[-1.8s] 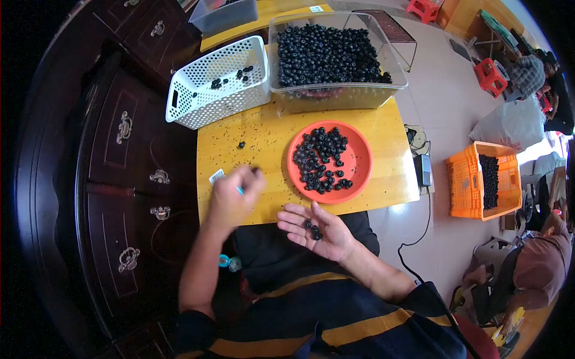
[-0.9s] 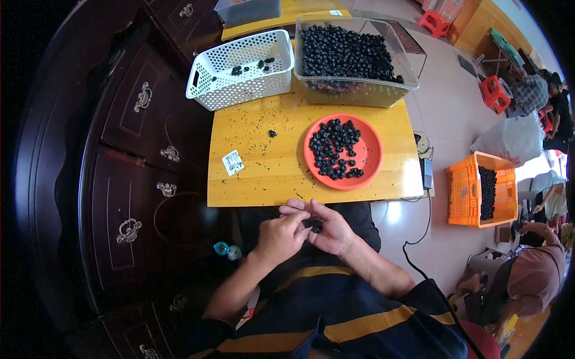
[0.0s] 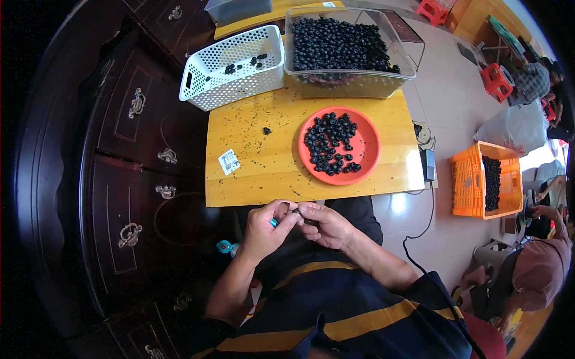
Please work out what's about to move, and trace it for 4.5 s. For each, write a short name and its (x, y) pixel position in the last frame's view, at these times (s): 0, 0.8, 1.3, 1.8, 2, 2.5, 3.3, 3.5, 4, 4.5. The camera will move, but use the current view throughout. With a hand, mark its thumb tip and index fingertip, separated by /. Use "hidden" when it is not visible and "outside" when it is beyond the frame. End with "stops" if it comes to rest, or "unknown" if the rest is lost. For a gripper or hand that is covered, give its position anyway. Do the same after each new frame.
small knife with turquoise handle: (281, 215) (284, 213) (284, 219) (288, 217) (292, 215) (286, 215) (279, 216) (276, 221) (270, 227) (268, 226)
left hand: (293, 214)/(292, 209) (301, 212)/(299, 212) (303, 218)/(290, 210) (309, 222)/(290, 215) (308, 220)/(289, 216) (308, 214)/(287, 209) (294, 213)/(282, 211) (292, 218)/(281, 217) (284, 225)/(274, 227) (281, 226)/(271, 226)
right hand: (304, 204)/(297, 213) (306, 206)/(298, 213) (312, 203)/(302, 208) (307, 209)/(300, 213) (307, 210)/(304, 214) (305, 205)/(298, 208) (350, 127)/(341, 136) (362, 77)/(352, 92) (372, 66)/(365, 82) (391, 68)/(390, 79)

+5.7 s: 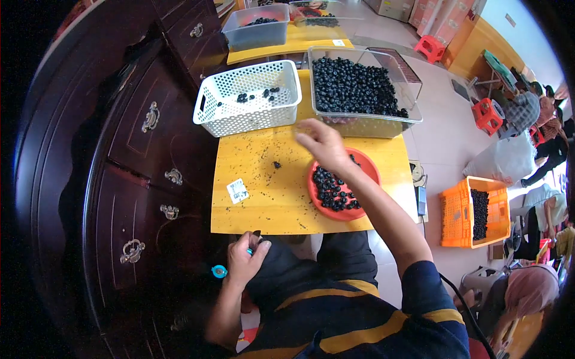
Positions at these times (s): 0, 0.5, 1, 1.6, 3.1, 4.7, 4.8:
small knife with turquoise handle: (253, 243) (250, 253) (255, 242) (252, 252) (252, 250) (288, 211) (288, 213)
white perforated basket: (249, 99) (250, 98) (254, 104) (251, 103) (261, 100) stops
left hand: (268, 243)/(260, 239) (261, 251)/(253, 253) (268, 244)/(262, 239) (263, 249)/(256, 250) (262, 248)/(255, 249) (298, 211)/(293, 211) (303, 215)/(296, 213)
right hand: (300, 135)/(302, 126) (279, 114)/(286, 103) (289, 118)/(296, 118) (283, 120)/(293, 120) (278, 168)/(283, 163) (324, 170)/(303, 169) (326, 174)/(303, 172)

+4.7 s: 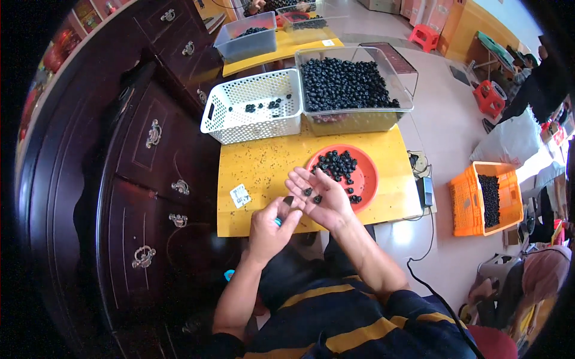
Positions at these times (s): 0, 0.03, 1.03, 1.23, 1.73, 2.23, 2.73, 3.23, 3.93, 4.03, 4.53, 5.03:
small knife with turquoise handle: (284, 210) (285, 212) (276, 231) (277, 234) (279, 236) (292, 241) (297, 231) (279, 240) (294, 243) (288, 243) (298, 242) (283, 231)
few small black plastic parts: (313, 196) (313, 197) hidden hidden hidden hidden hidden (322, 235) hidden hidden hidden hidden
left hand: (294, 210)/(289, 210) (299, 213)/(292, 212) (287, 232)/(283, 222) (294, 239)/(289, 232) (299, 237)/(297, 237) (312, 243)/(294, 238) (308, 233)/(292, 233) (297, 235)/(289, 235) (310, 238)/(307, 231) (302, 239)/(299, 231) (306, 243)/(304, 234) (302, 233)/(302, 235)
right hand: (318, 168)/(297, 169) (319, 171)/(298, 172) (292, 218)/(286, 223) (298, 224)/(296, 236) (317, 231)/(310, 241) (309, 229)/(305, 231) (308, 223)/(307, 227) (321, 208)/(309, 216) (323, 211)/(311, 216) (323, 213)/(312, 218) (310, 228)/(308, 241) (313, 225)/(312, 239)

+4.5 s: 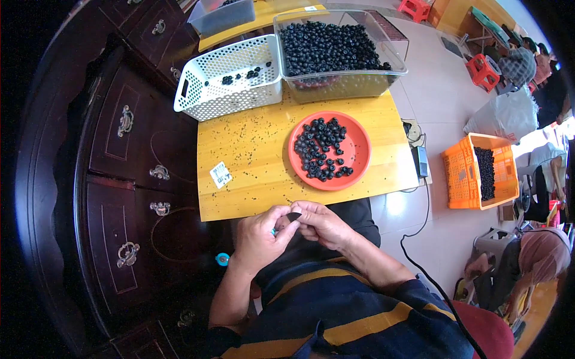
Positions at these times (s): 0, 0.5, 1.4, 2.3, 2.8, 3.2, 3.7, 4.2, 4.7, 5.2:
small knife with turquoise handle: (285, 222) (267, 211) (281, 223) (240, 249) (256, 239) (262, 242) (265, 242) (265, 240) (264, 241) (277, 223)
handful of black plastic parts: (344, 171) (344, 171) (344, 171) (335, 170) (331, 169) (335, 170) (340, 170) (345, 170) (331, 184) (301, 219)
left hand: (294, 222)/(290, 213) (288, 212)/(288, 214) (305, 219)/(283, 213) (254, 239)/(249, 242) (273, 232)/(265, 234) (277, 236)/(270, 238) (280, 237)/(273, 239) (279, 237)/(272, 241) (281, 236)/(274, 237) (288, 219)/(284, 205)
right hand: (296, 206)/(296, 220) (300, 203)/(300, 218) (300, 203)/(289, 209) (250, 63)/(248, 66) (328, 177)/(330, 163) (329, 179)/(332, 172) (324, 177)/(335, 176) (346, 143)/(342, 159) (346, 159)/(323, 160) (309, 191)/(284, 199)

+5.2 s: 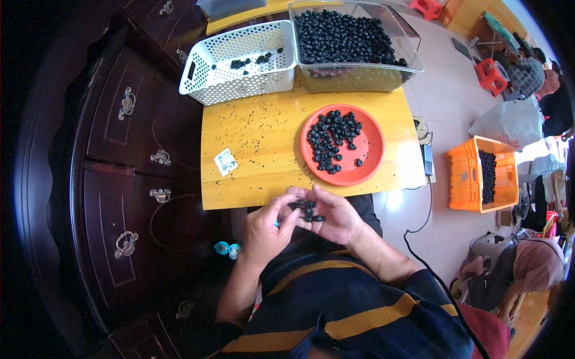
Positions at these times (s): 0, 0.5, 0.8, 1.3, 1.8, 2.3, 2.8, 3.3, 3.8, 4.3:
small knife with turquoise handle: (285, 215) (295, 219) (283, 219) (277, 225) (275, 229) (281, 227) (288, 220) (283, 219) (283, 217) (225, 84)
handful of black plastic parts: (309, 212) (309, 219) (307, 217) (307, 225) (310, 226) hidden hidden hidden hidden (313, 216)
left hand: (297, 211)/(293, 197) (299, 225)/(297, 212) (296, 219)/(291, 209) (295, 217)/(293, 208) (296, 223)/(284, 218) (306, 228)/(281, 222) (305, 223)/(281, 219) (305, 221)/(280, 215) (303, 217)/(288, 209) (243, 89)/(229, 95)
right hand: (319, 184)/(292, 190) (307, 195)/(285, 200) (305, 196)/(285, 201) (299, 203)/(291, 214) (303, 202)/(294, 217) (298, 206)/(291, 219) (297, 204)/(294, 215) (299, 202)/(293, 212) (299, 199)/(294, 210) (308, 197)/(296, 200)

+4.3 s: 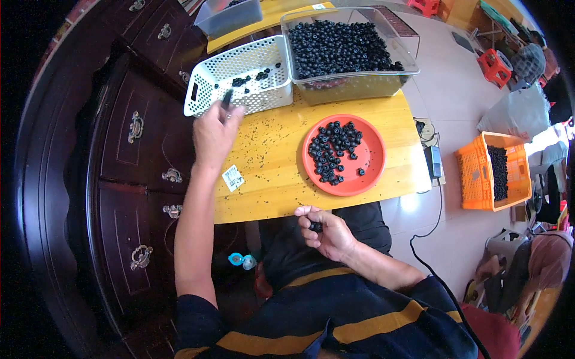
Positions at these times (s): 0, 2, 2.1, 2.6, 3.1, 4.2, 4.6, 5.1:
small knife with turquoise handle: (225, 105) (285, 238) (286, 234) (295, 238) (304, 232) (224, 92) (237, 120) (297, 225)
left hand: (241, 109)/(229, 115) (304, 228)/(296, 223) (307, 230)/(295, 220) (317, 241)/(296, 232) (318, 235)/(296, 234) (238, 98)/(228, 101) (251, 126)/(244, 122) (307, 232)/(302, 217)
right hand: (311, 209)/(300, 212) (313, 213)/(305, 223) (313, 214)/(306, 223) (314, 224)/(311, 233) (313, 217)/(315, 230) (317, 203)/(296, 208) (320, 196)/(295, 202) (316, 196)/(288, 202)

